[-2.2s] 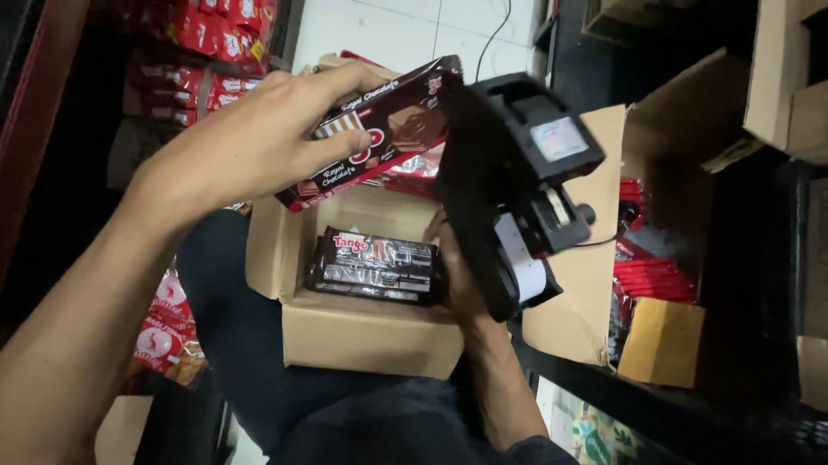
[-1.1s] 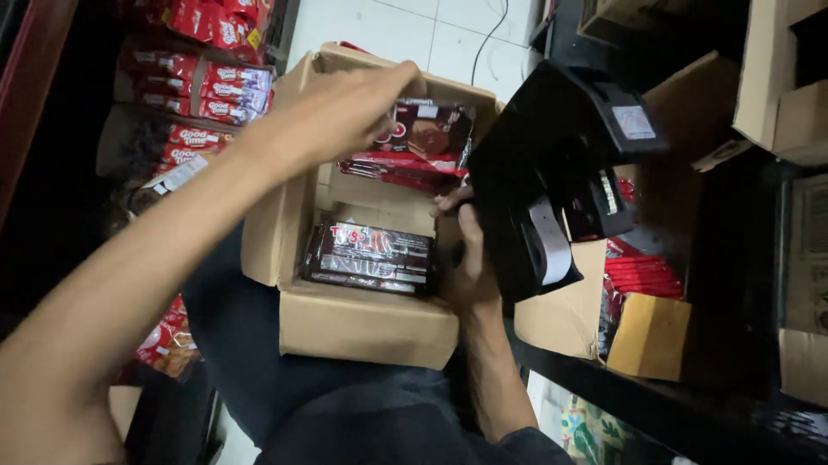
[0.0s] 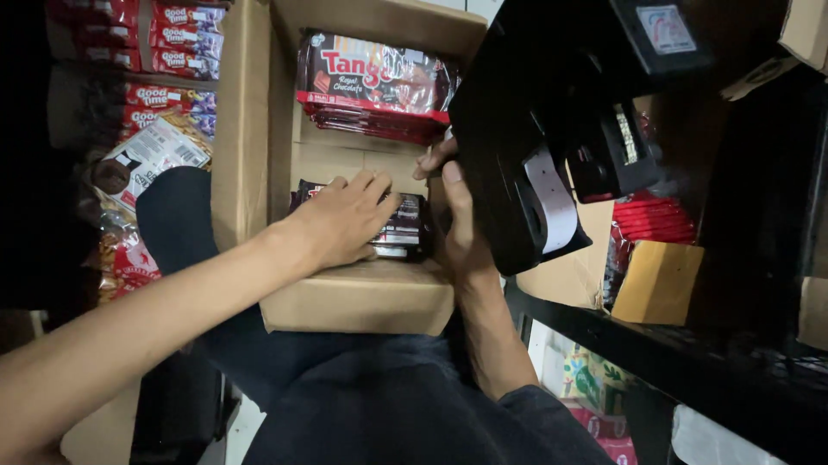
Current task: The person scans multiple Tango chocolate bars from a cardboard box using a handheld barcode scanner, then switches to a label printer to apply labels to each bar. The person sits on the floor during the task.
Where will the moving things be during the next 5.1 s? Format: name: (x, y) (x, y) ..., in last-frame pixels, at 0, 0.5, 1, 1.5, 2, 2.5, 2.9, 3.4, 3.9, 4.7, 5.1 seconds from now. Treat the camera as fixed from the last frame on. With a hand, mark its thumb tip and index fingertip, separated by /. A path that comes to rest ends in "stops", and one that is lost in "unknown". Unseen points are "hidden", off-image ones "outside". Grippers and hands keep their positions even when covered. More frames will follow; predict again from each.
black handheld price label gun: (563, 129) (595, 145) (448, 136) (451, 116) (443, 116) (458, 121) (561, 113) (563, 108) (559, 106) (558, 108) (572, 147)
brown Tango chocolate pack: (362, 220) (315, 79) (290, 17) outside hidden outside (372, 68) (381, 70) (368, 79) stops
brown Tango chocolate pack: hidden (357, 223) (357, 223) (357, 223) (357, 223) (357, 223) (357, 223) (357, 223) (364, 221) (364, 221) (294, 69)
left hand: (367, 238)/(386, 197) (325, 55)/(336, 62) outside (300, 38)/(314, 20) (331, 56)/(386, 2) (301, 37)/outside (360, 66)/(392, 18) (375, 73)/(394, 32) (362, 242)/(383, 189) (362, 240)/(401, 193) (308, 27)/(323, 60)
right hand: (456, 164)/(429, 159) (461, 182)/(446, 177) (408, 184)/(409, 165) (414, 179)/(421, 158) (420, 178)/(419, 168) (433, 173)/(431, 162) (460, 159)/(444, 138) (456, 160)/(441, 143) (455, 153)/(435, 150) (459, 153)/(438, 149) (451, 169)/(432, 167)

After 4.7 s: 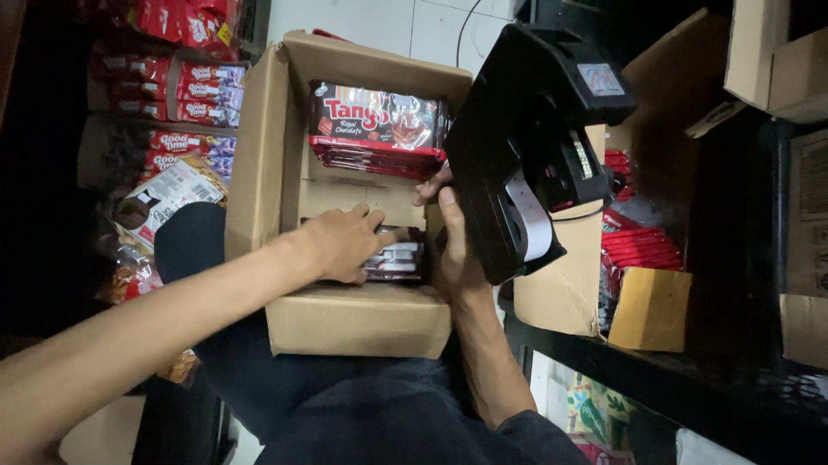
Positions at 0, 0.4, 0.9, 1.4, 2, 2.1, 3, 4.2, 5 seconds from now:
black handheld price label gun: (537, 149) (552, 182) (442, 166) (470, 164) (561, 172) (563, 171) (555, 168) (567, 164) (559, 166)
brown Tango chocolate pack: (365, 252) (309, 126) (320, 106) (330, 84) (373, 212) (374, 213) (370, 215) (366, 203) (366, 203)
left hand: (363, 273)/(399, 228) (318, 86)/(328, 112) (333, 60)/(370, 48) (278, 115)/(362, 53) (359, 212)/(379, 194) (362, 215)/(377, 201) (392, 212)/(399, 200) (378, 275)/(392, 229) (362, 279)/(397, 234)
right hand: (451, 189)/(432, 186) (445, 204)/(428, 202) (411, 213)/(404, 194) (422, 212)/(425, 191) (454, 208)/(419, 198) (454, 209)/(419, 199) (445, 210)/(413, 204) (452, 201)/(427, 191) (450, 204)/(422, 199)

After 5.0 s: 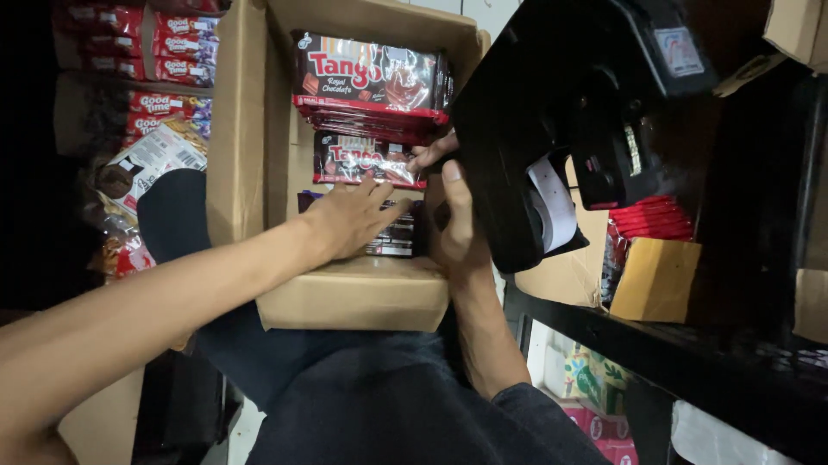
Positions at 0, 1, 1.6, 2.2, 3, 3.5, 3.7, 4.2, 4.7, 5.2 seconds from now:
black handheld price label gun: (576, 123) (584, 142) (454, 139) (464, 132) (539, 120) (587, 158) (530, 176) (531, 204) (541, 157) (518, 178)
brown Tango chocolate pack: (362, 225) (291, 75) (311, 56) (293, 30) (288, 22) hidden hidden hidden (121, 155) (152, 146)
left hand: (361, 247)/(398, 201) (282, 37)/(319, 45) (305, 19)/(364, 19) (292, 57)/(337, 31) (288, 60)/(350, 40) (342, 122)/(403, 73) (352, 144)/(390, 61) (351, 168)/(388, 78) (375, 173)/(399, 101) (387, 185)/(388, 85)
right hand: (455, 166)/(425, 160) (456, 175)/(429, 172) (405, 186)/(400, 176) (418, 179)/(420, 176) (478, 232)/(431, 233) (502, 246)/(464, 233) (503, 261)/(484, 233) (521, 246)/(539, 217) (546, 267)/(499, 246) (570, 276)/(516, 215)

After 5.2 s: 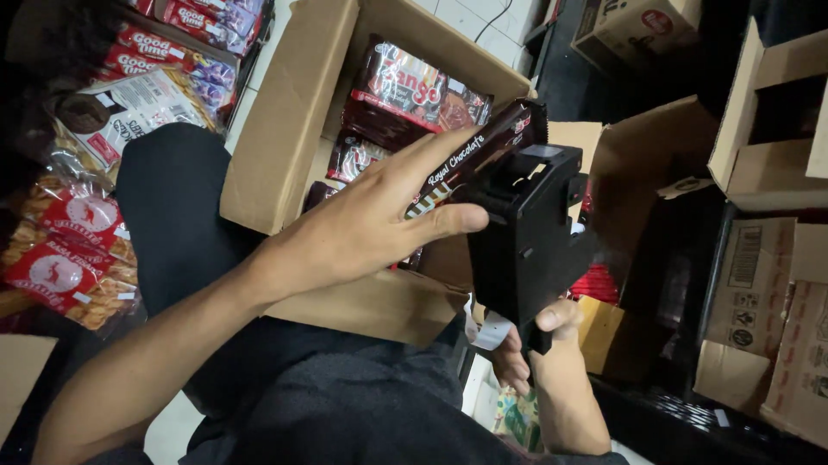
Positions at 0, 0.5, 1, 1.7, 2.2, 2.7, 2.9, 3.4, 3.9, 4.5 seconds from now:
black handheld price label gun: (530, 232) (543, 226) (634, 213) (633, 219) (667, 225) (632, 193) (627, 189) (668, 202) (678, 238) (675, 239)
brown Tango chocolate pack: (459, 174) (434, 179) (524, 224) (545, 220) (565, 207) (595, 201) (591, 196) (704, 191) (435, 187) (444, 185)
brown Tango chocolate pack: (393, 243) (393, 243) (393, 243) (393, 243) (393, 243) (393, 243) (393, 243) (393, 243) (393, 243) (389, 227)
left hand: (473, 221)/(476, 132) (449, 199)/(456, 130) (477, 306)/(505, 189) (474, 311)/(485, 186) (482, 283)/(496, 178) (467, 239)/(499, 183) (471, 241)/(501, 183) (443, 200)/(481, 146) (387, 174)/(406, 171) (356, 252)/(396, 213)
right hand: (561, 326)/(521, 264) (561, 316)/(515, 323) (490, 291)/(498, 252) (485, 304)/(496, 251) (498, 265)/(522, 223) (514, 211)/(530, 198) (511, 205)/(517, 196) (544, 196)/(568, 172) (576, 230)/(576, 227) (580, 238)/(579, 229)

